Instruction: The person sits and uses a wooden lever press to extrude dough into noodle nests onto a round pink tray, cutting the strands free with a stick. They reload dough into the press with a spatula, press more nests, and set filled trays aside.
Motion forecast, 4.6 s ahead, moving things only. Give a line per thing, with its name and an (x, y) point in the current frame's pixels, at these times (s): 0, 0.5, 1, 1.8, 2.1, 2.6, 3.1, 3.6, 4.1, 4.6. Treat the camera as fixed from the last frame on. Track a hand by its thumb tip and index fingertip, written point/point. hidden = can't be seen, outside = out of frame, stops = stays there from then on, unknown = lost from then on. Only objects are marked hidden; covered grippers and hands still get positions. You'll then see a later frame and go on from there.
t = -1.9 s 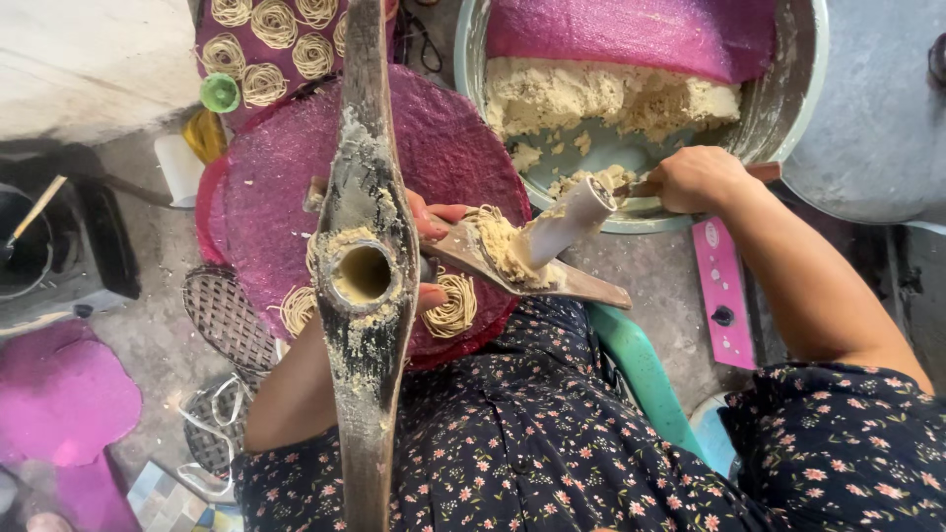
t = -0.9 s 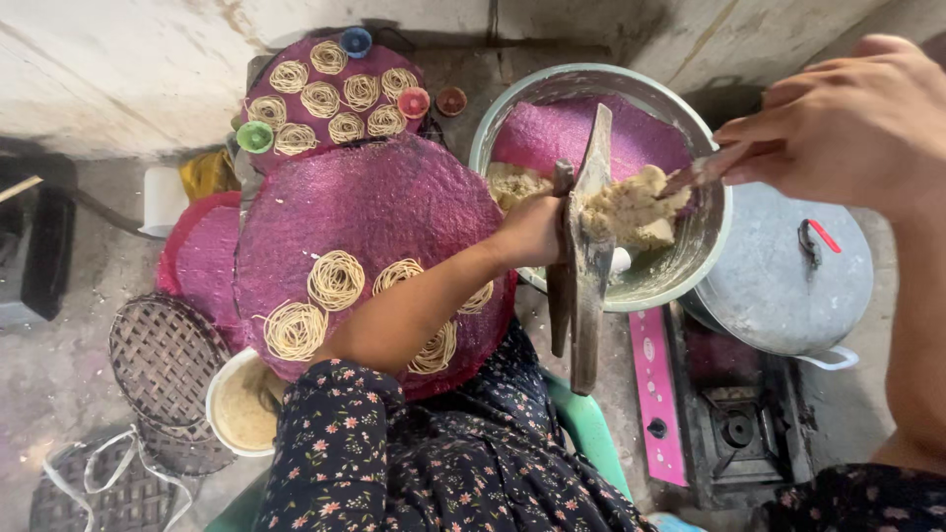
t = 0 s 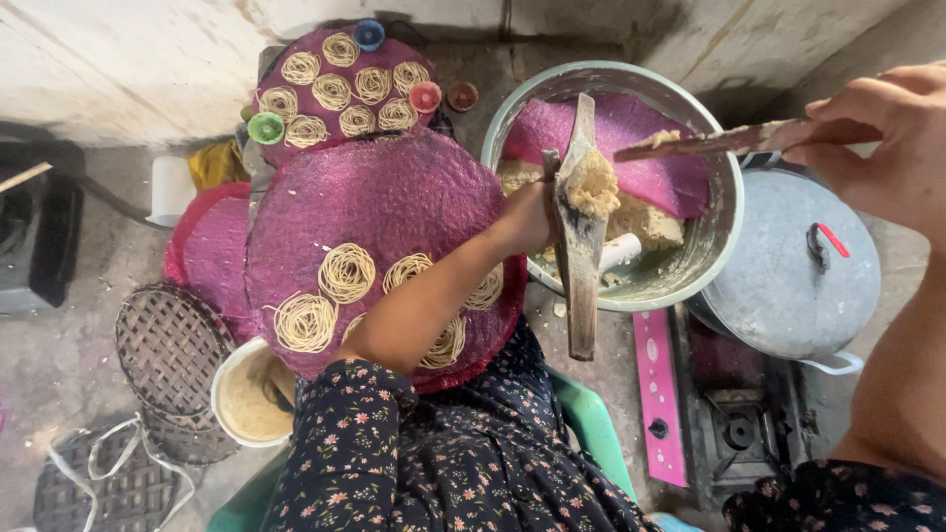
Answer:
wooden press half with metal barrel: (581, 207) (595, 222) (592, 222) (580, 211) (594, 227) (590, 201) (567, 185) (549, 172) (431, 195) (426, 243)
wooden press half with white plunger: (562, 248) (566, 273) (565, 273) (561, 255) (566, 273) (578, 255) (579, 269) (583, 270) (558, 297) (532, 223)
wooden spatula: (761, 137) (757, 161) (735, 191) (752, 188) (761, 176) (658, 207) (678, 243) (673, 253) (651, 274) (651, 274)
left hand: (567, 218)/(568, 199) (576, 234)/(572, 222) (574, 230)/(569, 222) (565, 217)/(564, 208) (579, 235)/(573, 226) (567, 210)/(561, 198) (552, 192)/(547, 185) (558, 182)/(554, 166) (493, 248)/(508, 183) (447, 267)/(440, 195)
right hand: (762, 159)/(785, 141) (660, 201)/(667, 189) (727, 198)/(751, 178) (761, 198)/(782, 170) (655, 212)/(673, 206) (668, 223)/(689, 209) (661, 249)/(684, 240) (678, 267)/(691, 250) (626, 288)/(545, 281) (504, 284)/(540, 160)

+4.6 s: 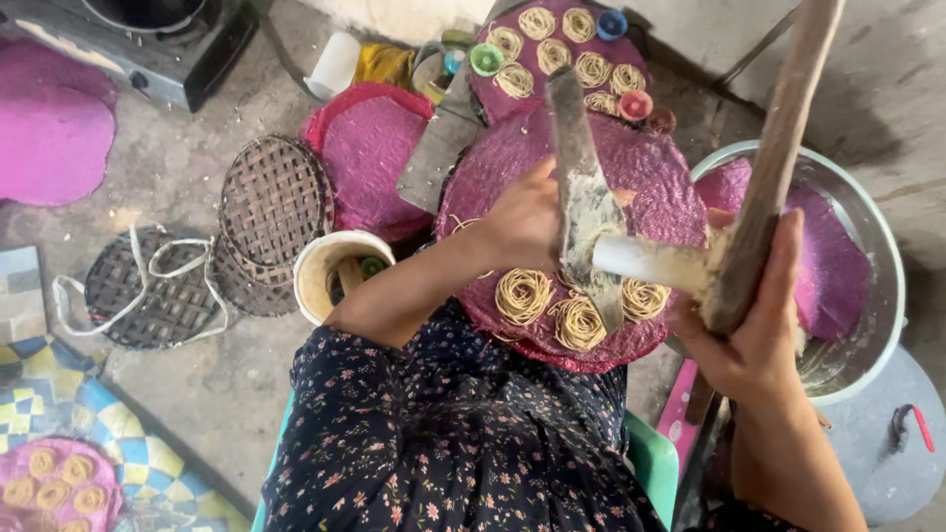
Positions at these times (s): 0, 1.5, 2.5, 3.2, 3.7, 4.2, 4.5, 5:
wooden press half with metal barrel: (588, 229) (562, 194) (512, 204) (516, 196) (564, 166) (637, 225) (610, 206) (595, 208)
wooden press half with white plunger: (739, 266) (608, 167) (584, 215) (584, 221) (632, 203) (700, 220) (661, 214) (655, 233)
left hand: (592, 260)/(632, 195) (462, 37)/(503, 58) unknown
right hand: (664, 304)/(796, 217) (689, 254)/(659, 230) (650, 314)/(636, 279) (631, 328)/(619, 290) (646, 315)/(640, 285) (728, 335)/(693, 295) (691, 311)/(683, 299) (694, 351)/(693, 322)

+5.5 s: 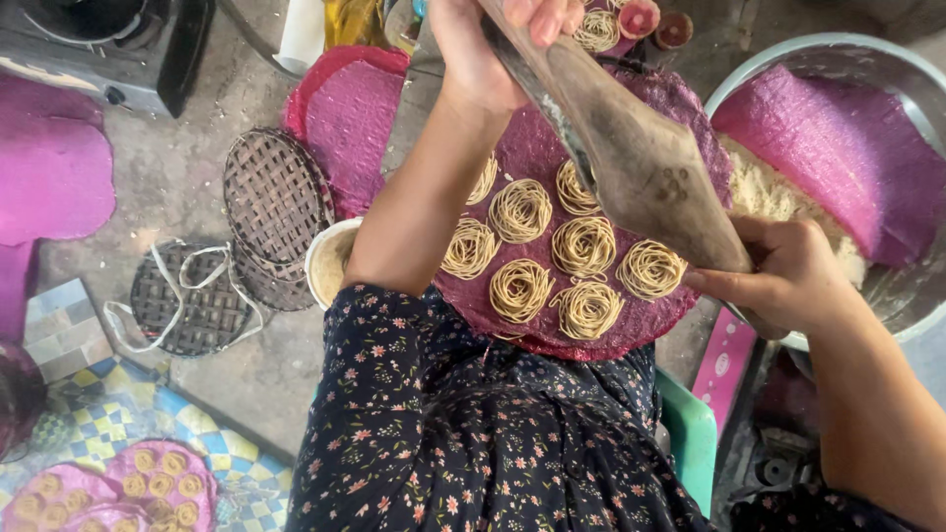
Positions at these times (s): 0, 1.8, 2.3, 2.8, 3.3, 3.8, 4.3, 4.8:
wooden press half with metal barrel: (573, 145) (660, 142) (656, 156) (649, 160) (685, 212) (677, 187) (747, 176) (630, 131)
wooden press half with white plunger: (650, 170) (715, 156) (722, 181) (720, 179) (750, 230) (735, 205) (803, 194) (690, 139)
right hand: (704, 282)/(712, 234) (767, 247)/(746, 257) (777, 281)/(770, 258) (768, 276)/(779, 234) (787, 327)/(797, 295) (775, 301)/(781, 279) (818, 297)/(805, 284) (723, 263)/(696, 243)

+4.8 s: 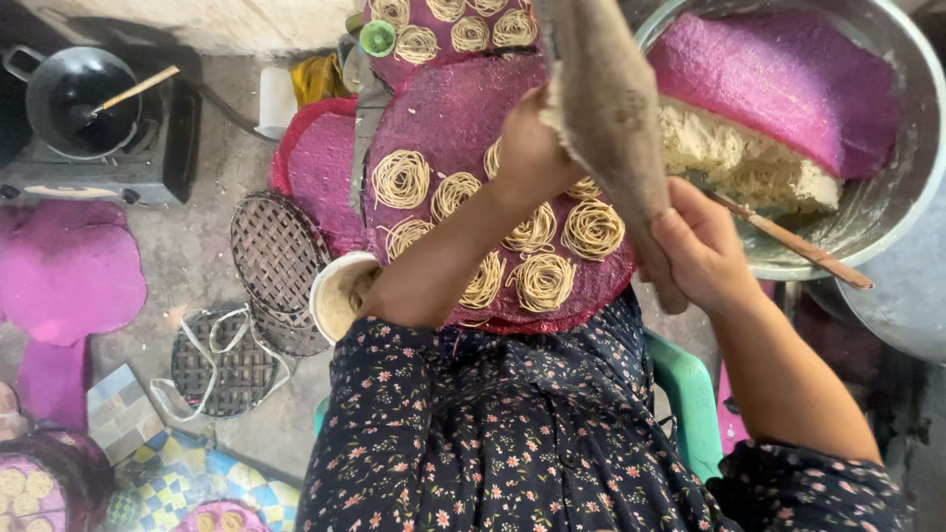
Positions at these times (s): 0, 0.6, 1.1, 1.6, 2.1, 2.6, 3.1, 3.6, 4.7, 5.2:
round pink tray with noodle nests: (507, 192) (531, 186) (546, 177) (550, 152) (546, 160) (541, 160) (548, 165) (563, 155) (542, 158) (540, 140)
right hand: (671, 212)/(647, 200) (688, 152)/(670, 165) (698, 189)/(681, 179) (656, 263)/(654, 252) (620, 299)/(612, 285) (698, 176)/(679, 183) (696, 192)/(682, 205) (625, 285)/(614, 301) (626, 262)/(623, 238) (600, 299)/(602, 287)

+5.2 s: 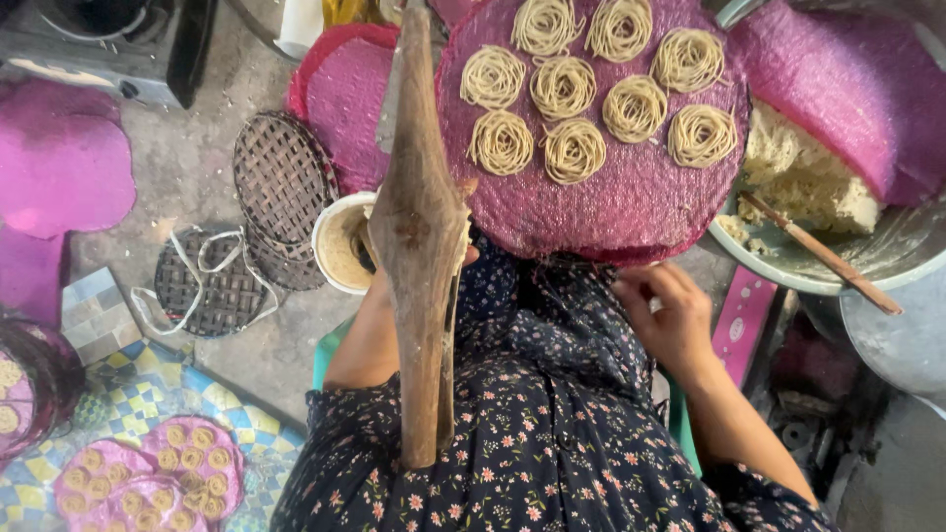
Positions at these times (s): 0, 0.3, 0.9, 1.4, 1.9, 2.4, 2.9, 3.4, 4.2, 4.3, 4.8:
wooden press half with metal barrel: hidden hidden (737, 157) (800, 163) (726, 134) (637, 116) (580, 173) (565, 178) (605, 184) (619, 183) (759, 187)
wooden press half with white plunger: hidden hidden (823, 133) (943, 201) outside (782, 198) (677, 247) (662, 247) (670, 254) (677, 253) (711, 224)
wooden spatula: (817, 250) (817, 250) (817, 250) (817, 250) (817, 250) (812, 274) (863, 261) (827, 272) (828, 290) (823, 291) outside
right hand: (613, 286)/(617, 274) (581, 276)/(593, 229) (786, 126)/(885, 37) outside outside (810, 262)/(794, 250) (848, 249)/(842, 259) (812, 271)/(805, 270) (789, 284)/(788, 287) (829, 294)/(832, 296) outside

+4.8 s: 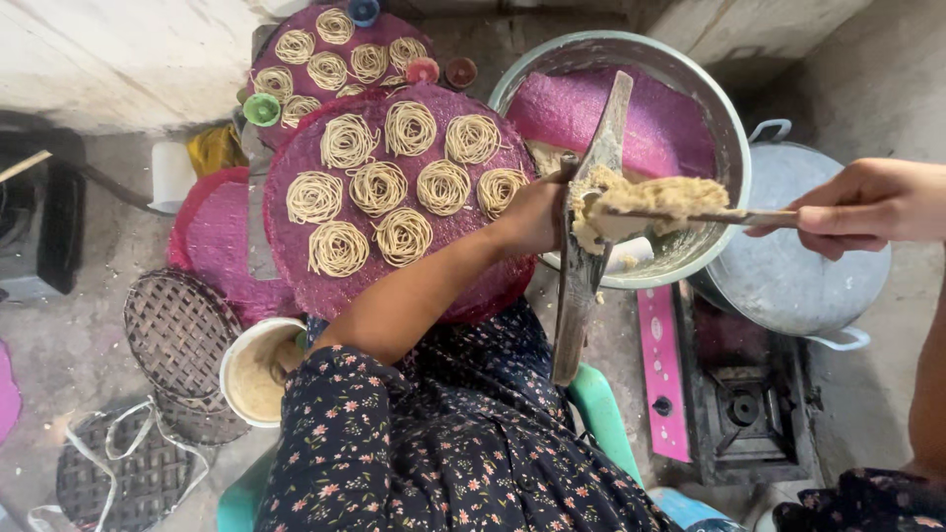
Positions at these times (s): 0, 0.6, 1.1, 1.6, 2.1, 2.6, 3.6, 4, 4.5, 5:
wooden press half with metal barrel: (588, 219) (592, 199) (581, 190) (572, 168) (590, 191) (598, 179) (600, 189) (569, 143) (578, 148) (576, 149)
wooden press half with white plunger: (566, 259) (568, 259) (565, 250) (557, 235) (565, 252) (571, 241) (570, 252) (599, 233) (590, 244) (570, 237)
wooden spatula: (746, 217) (766, 150) (732, 152) (755, 126) (775, 149) (765, 141) (790, 146) (695, 163) (684, 206) (660, 225)
left hand: (567, 232)/(570, 217) (579, 202)/(577, 190) (562, 201)/(562, 197) (560, 181)/(560, 171) (567, 193)/(567, 183) (576, 186)/(576, 171) (582, 189)/(580, 178) (573, 160)/(563, 147) (572, 151)/(566, 157) (571, 158)/(566, 155)
right hand: (800, 222)/(774, 231) (659, 175)/(642, 156) (753, 159)/(759, 134) (742, 141)/(756, 118) (637, 168)/(657, 162) (747, 133)/(783, 115) (647, 169)/(676, 163) (698, 200)/(708, 181) (687, 215)/(701, 202) (663, 222)/(679, 211)

